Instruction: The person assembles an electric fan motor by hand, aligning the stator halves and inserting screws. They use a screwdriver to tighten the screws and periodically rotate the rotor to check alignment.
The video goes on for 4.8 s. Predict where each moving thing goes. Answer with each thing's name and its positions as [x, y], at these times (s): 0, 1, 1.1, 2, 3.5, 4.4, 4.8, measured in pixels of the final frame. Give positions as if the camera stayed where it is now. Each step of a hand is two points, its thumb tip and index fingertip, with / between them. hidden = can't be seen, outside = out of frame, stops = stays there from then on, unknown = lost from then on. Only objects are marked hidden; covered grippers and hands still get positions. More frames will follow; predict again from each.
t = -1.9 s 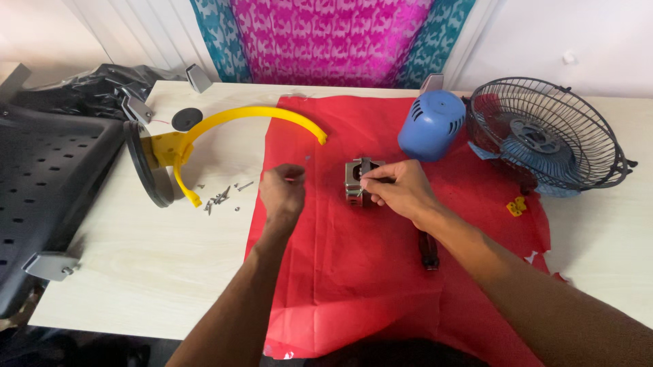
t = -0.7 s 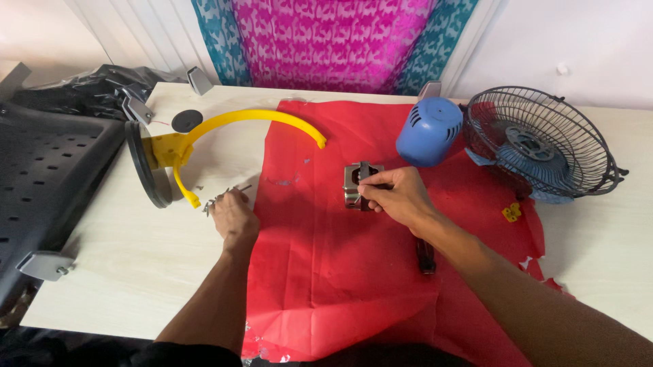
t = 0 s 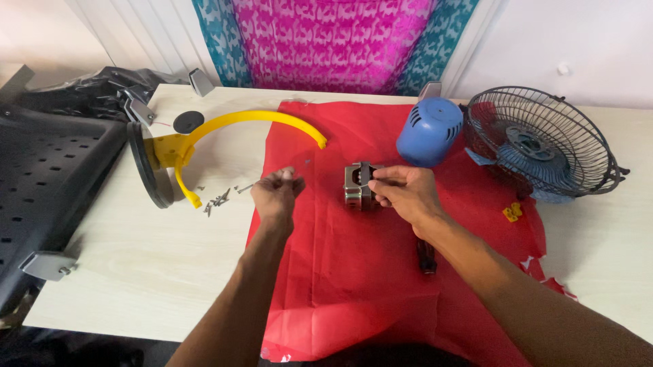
left hand: [289, 170]/[293, 171] [351, 197]/[348, 189] [351, 194]/[347, 186] [354, 193]/[350, 190] [354, 191]/[348, 189] [355, 189]/[333, 189] [355, 191]/[345, 185]
right hand: [372, 185]/[373, 178] [386, 190]/[388, 189] [385, 190]/[386, 188] [380, 193]/[383, 196] [375, 194]/[376, 191] stops

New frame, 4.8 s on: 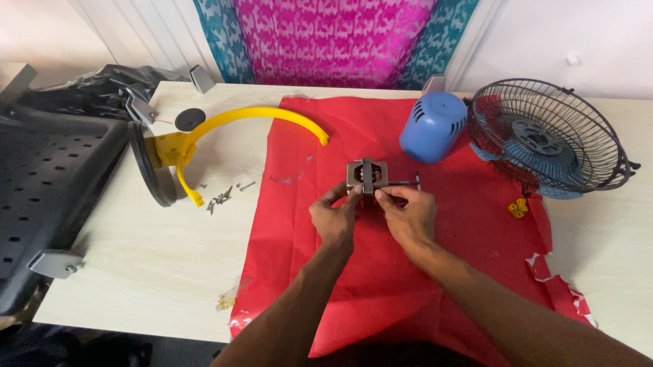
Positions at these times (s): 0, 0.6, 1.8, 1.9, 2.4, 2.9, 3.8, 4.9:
left hand: [358, 188]/[349, 183] [359, 191]/[349, 181] [357, 194]/[348, 192] [358, 194]/[348, 191] [356, 192]/[355, 189] [354, 195]/[351, 194] [358, 195]/[356, 189] [329, 176]/[328, 177]
right hand: [378, 193]/[380, 191] [378, 191]/[378, 195] [379, 192]/[378, 196] [378, 193]/[379, 196] [379, 191]/[380, 192] [379, 192]/[380, 191] [379, 190]/[379, 191] [403, 179]/[403, 182]

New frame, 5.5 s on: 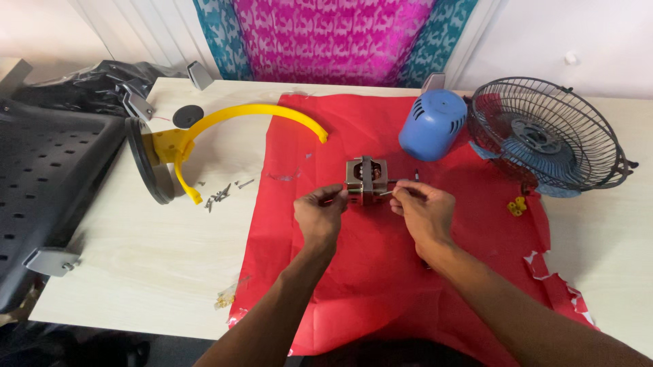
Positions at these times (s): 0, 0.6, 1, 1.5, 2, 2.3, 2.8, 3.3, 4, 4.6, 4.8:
left hand: [345, 189]/[341, 186] [358, 190]/[357, 187] [363, 195]/[364, 191] [364, 194]/[364, 191] [361, 191]/[362, 189] [352, 187]/[350, 186] [352, 193]/[352, 193] [360, 197]/[358, 196] [364, 196]/[365, 193] stops
right hand: [399, 189]/[396, 184] [392, 188]/[391, 184] [383, 197]/[383, 192] [395, 192]/[395, 192] [401, 187]/[404, 183] [398, 187]/[399, 186] [399, 184]/[400, 182] [394, 190]/[396, 191] stops

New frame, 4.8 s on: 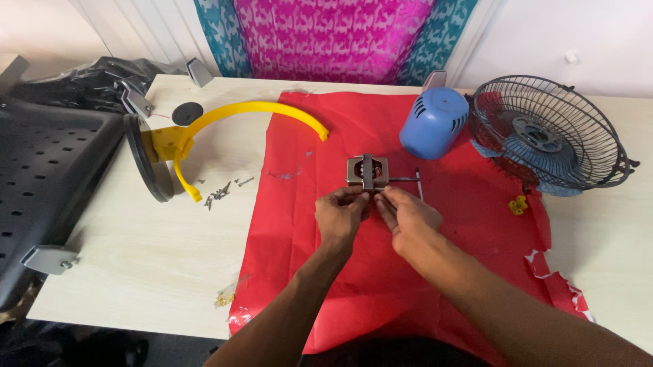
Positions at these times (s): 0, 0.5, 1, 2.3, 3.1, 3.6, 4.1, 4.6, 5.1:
left hand: [364, 194]/[364, 190] [354, 191]/[350, 190] [360, 190]/[356, 183] stops

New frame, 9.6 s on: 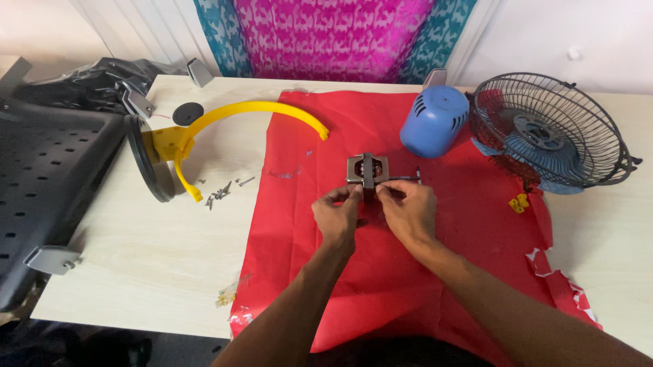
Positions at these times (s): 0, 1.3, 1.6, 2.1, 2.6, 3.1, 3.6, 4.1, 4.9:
left hand: [357, 187]/[357, 189] [359, 187]/[357, 190] [359, 193]/[354, 191] [358, 189]/[356, 192] [356, 185]/[356, 190] [359, 190]/[355, 191] [356, 183]/[354, 192] [358, 190]/[352, 191] [362, 187]/[349, 170]
right hand: [381, 188]/[381, 186] [378, 189]/[381, 191] [379, 188]/[377, 192] [379, 190]/[380, 189] [376, 190]/[379, 187] [379, 191]/[377, 191] [377, 188]/[378, 189] [378, 186]/[377, 192] [379, 188]/[390, 176]

